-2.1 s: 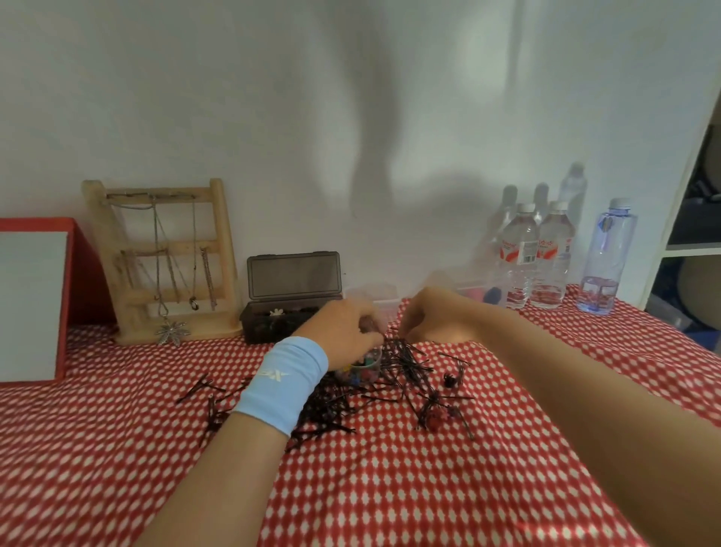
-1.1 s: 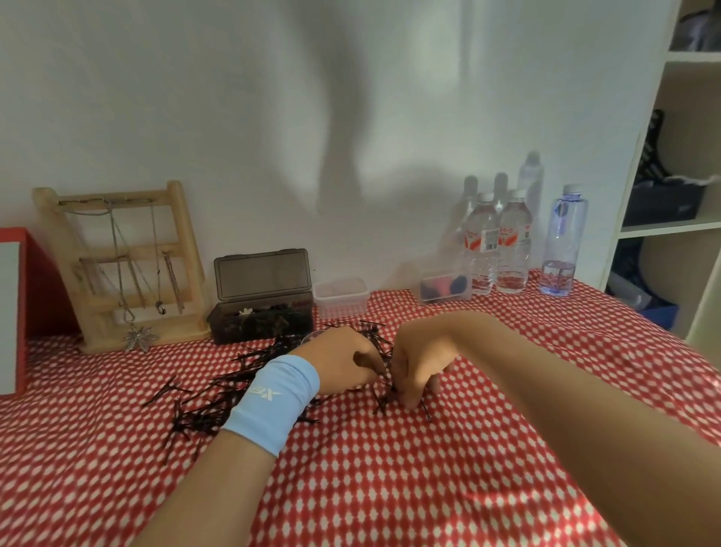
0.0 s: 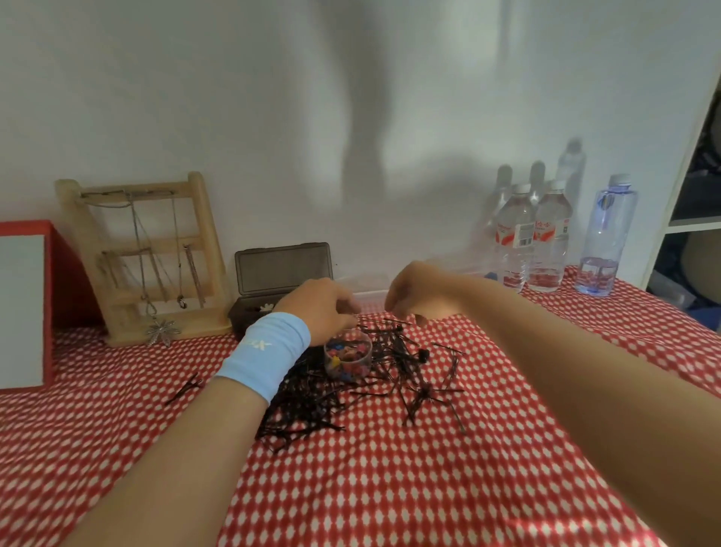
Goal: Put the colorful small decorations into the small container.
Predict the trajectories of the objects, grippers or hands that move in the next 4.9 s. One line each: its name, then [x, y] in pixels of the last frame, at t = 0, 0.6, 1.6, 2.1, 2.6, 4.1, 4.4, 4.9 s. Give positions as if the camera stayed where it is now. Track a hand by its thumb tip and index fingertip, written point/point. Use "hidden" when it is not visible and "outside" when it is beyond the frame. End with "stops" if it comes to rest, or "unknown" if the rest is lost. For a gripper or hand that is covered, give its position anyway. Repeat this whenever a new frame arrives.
small round clear container of colorful decorations: [348, 356] [348, 356] [348, 356] [348, 356] [345, 353] [203, 354] stops
small black claw clip: [422, 355] hidden [290, 264] [266, 270] hidden hidden hidden hidden
left hand: [357, 320]/[362, 310] [418, 340]/[418, 337] [312, 298]/[317, 286] [294, 290]/[297, 286] [327, 313]/[325, 318] [229, 380]/[228, 382] [259, 341]/[270, 334] [310, 367]/[316, 346]
right hand: [397, 311]/[389, 312] [404, 321]/[397, 324] [331, 295]/[324, 291] [306, 294]/[303, 289] [338, 333]/[334, 333] [295, 332]/[267, 343] [321, 331]/[297, 339] [335, 365]/[316, 359]

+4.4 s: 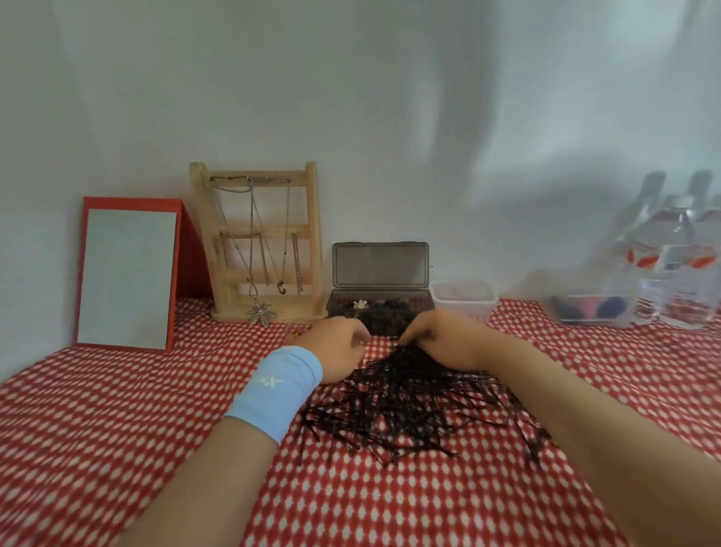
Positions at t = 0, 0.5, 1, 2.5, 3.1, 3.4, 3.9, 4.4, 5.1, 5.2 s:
small dark decoration: hidden hidden hidden [386, 326] [366, 292] [430, 276] hidden hidden hidden hidden
pile of black hairpins: [406, 400] [413, 408] [415, 404] [405, 400] [405, 400] [405, 400] [424, 416] [439, 404] [440, 412] [437, 411]
left hand: [363, 341]/[371, 334] [414, 378]/[417, 354] [413, 371]/[416, 364] [378, 330]/[382, 315] [328, 303]/[342, 300] [387, 323]/[396, 320] [443, 396]/[442, 355] [461, 384]/[450, 351] [497, 401]/[490, 365] [496, 383]/[484, 357]
right hand: [424, 339]/[397, 343] [440, 379]/[416, 367] [442, 369]/[423, 348] [397, 332]/[389, 321] [368, 294]/[359, 285] [428, 280]/[407, 284] [449, 357]/[459, 334] [488, 350]/[470, 333] [557, 407]/[520, 376] [549, 402]/[515, 382]

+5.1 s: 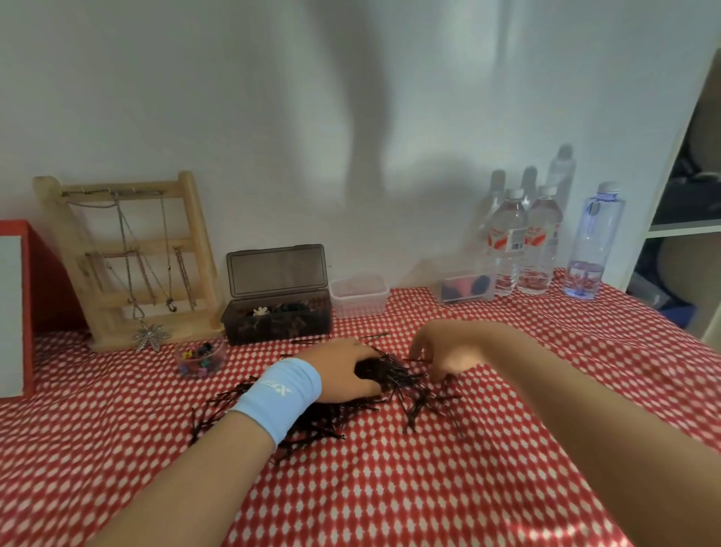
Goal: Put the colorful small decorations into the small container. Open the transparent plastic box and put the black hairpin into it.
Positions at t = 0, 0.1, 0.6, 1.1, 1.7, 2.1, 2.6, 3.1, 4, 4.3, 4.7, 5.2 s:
transparent plastic box with hinged lid: [359, 295] [359, 295] [359, 295] [354, 291] [360, 290] [354, 270] [323, 252] [330, 251] [360, 281] [358, 287] [339, 277] [339, 277]
left hand: [383, 381]/[380, 350] [381, 365]/[374, 343] [378, 344]/[382, 335] [343, 290]/[345, 273] [349, 295]/[353, 279] [349, 279]/[346, 257] [325, 259]/[318, 242] [331, 281]/[313, 224] [349, 283]/[349, 283] [340, 295]/[351, 275] [327, 271]/[338, 271] [297, 340]/[316, 327]
right hand: [433, 377]/[405, 355] [426, 373]/[401, 361] [392, 299]/[374, 294] [348, 290]/[356, 278] [369, 303]/[358, 271] [367, 279]/[357, 259] [333, 252]/[331, 242] [351, 230]/[347, 227] [373, 299]/[369, 258] [361, 303]/[357, 270] [336, 276]/[339, 280] [332, 333]/[334, 336]

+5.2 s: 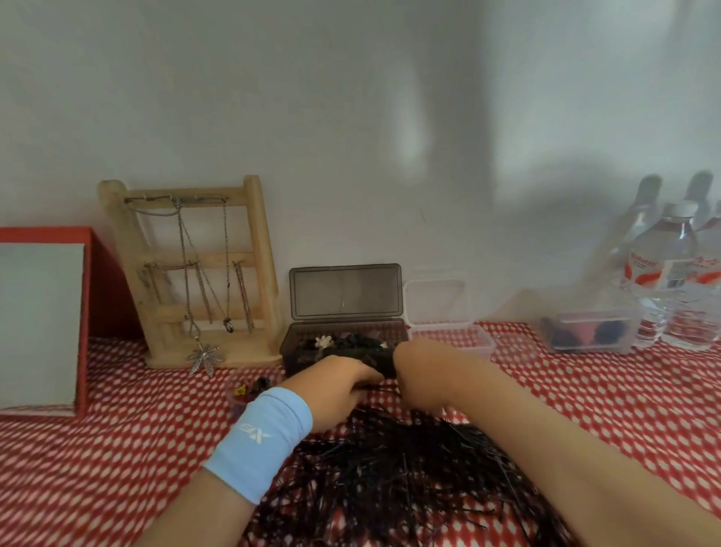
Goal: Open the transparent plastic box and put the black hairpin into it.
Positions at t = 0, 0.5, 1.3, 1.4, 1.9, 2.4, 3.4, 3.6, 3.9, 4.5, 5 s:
pile of black hairpins: [394, 474] [390, 475] [380, 483] [378, 483] [395, 480] stops
bundle of black hairpins: hidden hidden [349, 432] [349, 432] [363, 403] [368, 370] [386, 361] [398, 331] [392, 320] [388, 315] [402, 305]
left hand: [367, 388]/[390, 371] [376, 431]/[372, 385] [347, 442]/[344, 410] [344, 440]/[341, 416] [342, 396]/[340, 387] [343, 335]/[346, 330] [356, 319]/[376, 318] [377, 337]/[384, 330] [384, 354]/[392, 367] [382, 344]/[388, 361] [362, 323]/[387, 345]
right hand: [412, 385]/[414, 388] [389, 416]/[380, 407] [351, 453]/[371, 420] [342, 450]/[366, 422] [350, 409]/[366, 414] [347, 354]/[335, 373] [359, 342]/[352, 347] [377, 302]/[374, 302] [384, 289]/[379, 287] [381, 288]/[373, 285] [396, 279]/[395, 271]

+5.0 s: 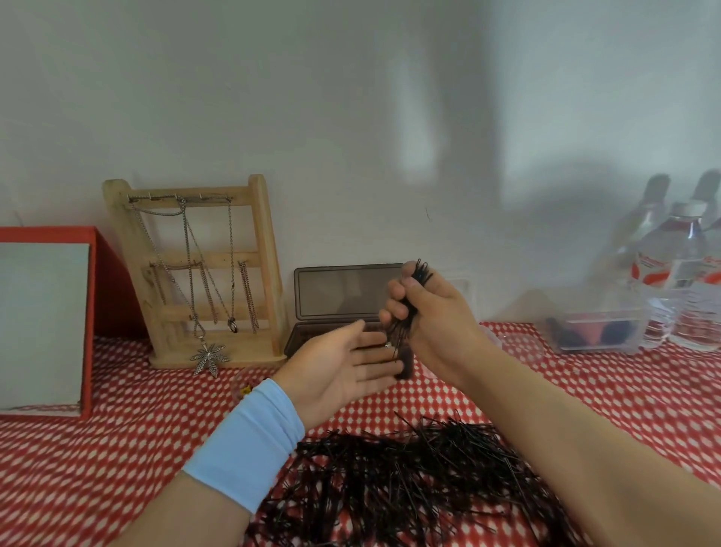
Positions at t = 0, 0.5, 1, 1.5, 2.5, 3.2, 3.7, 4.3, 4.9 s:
transparent plastic box with hinged lid: [473, 330] [473, 330] [473, 330] [473, 330] [468, 349] [454, 339] stops
pile of black hairpins: [400, 483] [400, 483] [400, 483] [400, 483] [400, 483] [401, 478] [396, 480] [390, 478] [385, 490]
bundle of black hairpins: [408, 306] [408, 298] [414, 316] [441, 336] [467, 366] [453, 368] [453, 368] [453, 368] hidden
bundle of black hairpins: hidden hidden hidden hidden hidden [440, 441] [430, 443] [438, 419] [416, 386]
left hand: [368, 324]/[393, 346] [351, 303]/[400, 331] [392, 265]/[395, 251] [423, 298]/[432, 286] [456, 365]/[453, 365] [439, 454]/[432, 408] [404, 432]/[430, 409] [387, 428]/[398, 415] [392, 396]/[388, 399]
right hand: [401, 280]/[401, 272] [397, 288]/[389, 287] [395, 308]/[389, 314] [439, 344]/[431, 340] [487, 338]/[449, 338] [452, 468]/[450, 407] [438, 462]/[441, 435] [443, 427]/[443, 429] [418, 388]/[411, 398]

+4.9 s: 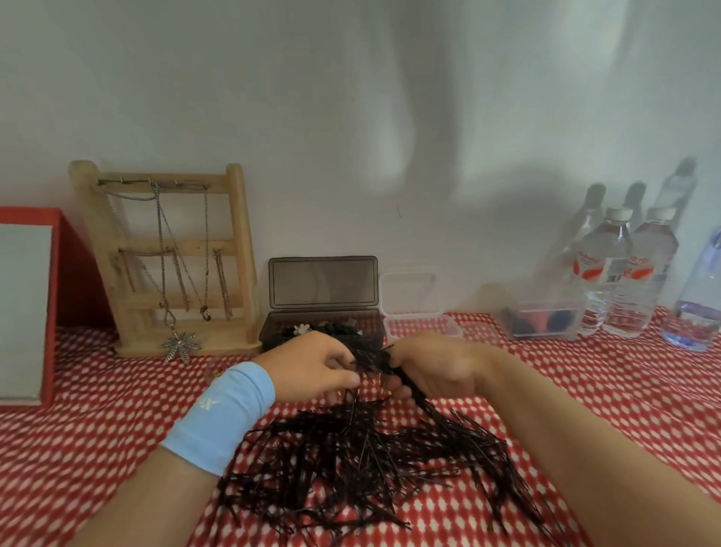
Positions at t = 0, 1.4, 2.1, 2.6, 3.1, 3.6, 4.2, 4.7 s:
bundle of black hairpins: [385, 367] [381, 379] [379, 353] [388, 332] [385, 316] [407, 298] [391, 309] [390, 303]
left hand: [364, 376]/[359, 379] [359, 332]/[361, 338] [354, 319]/[377, 306] [357, 307]/[360, 284] [372, 348]/[382, 361] [387, 347]/[407, 350] [378, 356]/[386, 343] [344, 306]/[387, 322]
right hand: [387, 368]/[381, 377] [377, 389]/[366, 401] [366, 351]/[363, 345] [373, 323]/[376, 312] [375, 301]/[376, 292] [396, 285]/[401, 273] [380, 295]/[380, 287] [382, 289]/[380, 283]

